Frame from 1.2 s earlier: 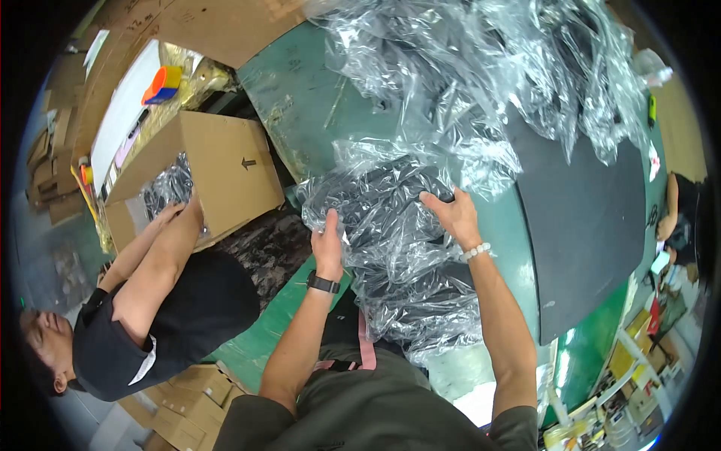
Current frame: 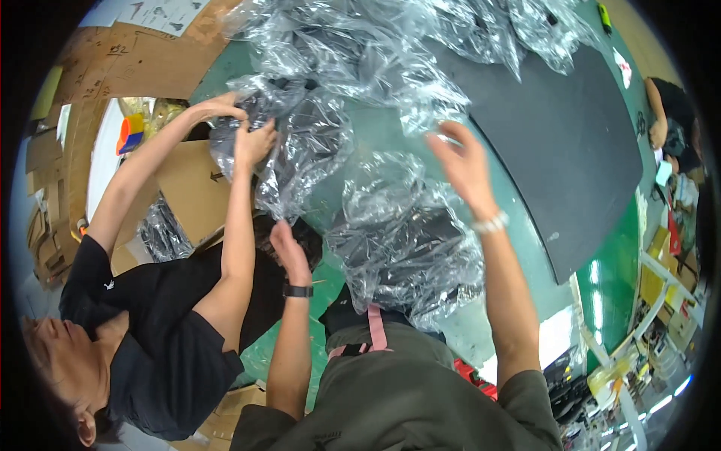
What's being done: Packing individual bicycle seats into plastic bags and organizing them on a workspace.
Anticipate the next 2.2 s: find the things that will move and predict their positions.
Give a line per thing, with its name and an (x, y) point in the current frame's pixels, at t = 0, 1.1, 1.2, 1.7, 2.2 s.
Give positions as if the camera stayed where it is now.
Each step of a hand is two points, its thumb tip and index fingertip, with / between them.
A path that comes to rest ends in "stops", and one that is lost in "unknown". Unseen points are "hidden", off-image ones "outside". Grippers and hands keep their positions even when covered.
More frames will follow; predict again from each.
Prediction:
bunch of bagged black bicycle seats: (401, 248) (384, 221) (368, 211) (380, 190) (380, 190)
left hand: (283, 225)/(277, 223) (307, 195)/(302, 186) (294, 186)/(290, 180) (346, 120)/(314, 96) (289, 25)/(278, 31)
right hand: (429, 139)/(441, 126) (401, 256)/(412, 249) (387, 250)/(399, 245) (451, 234)/(467, 223) (442, 139)/(445, 118)

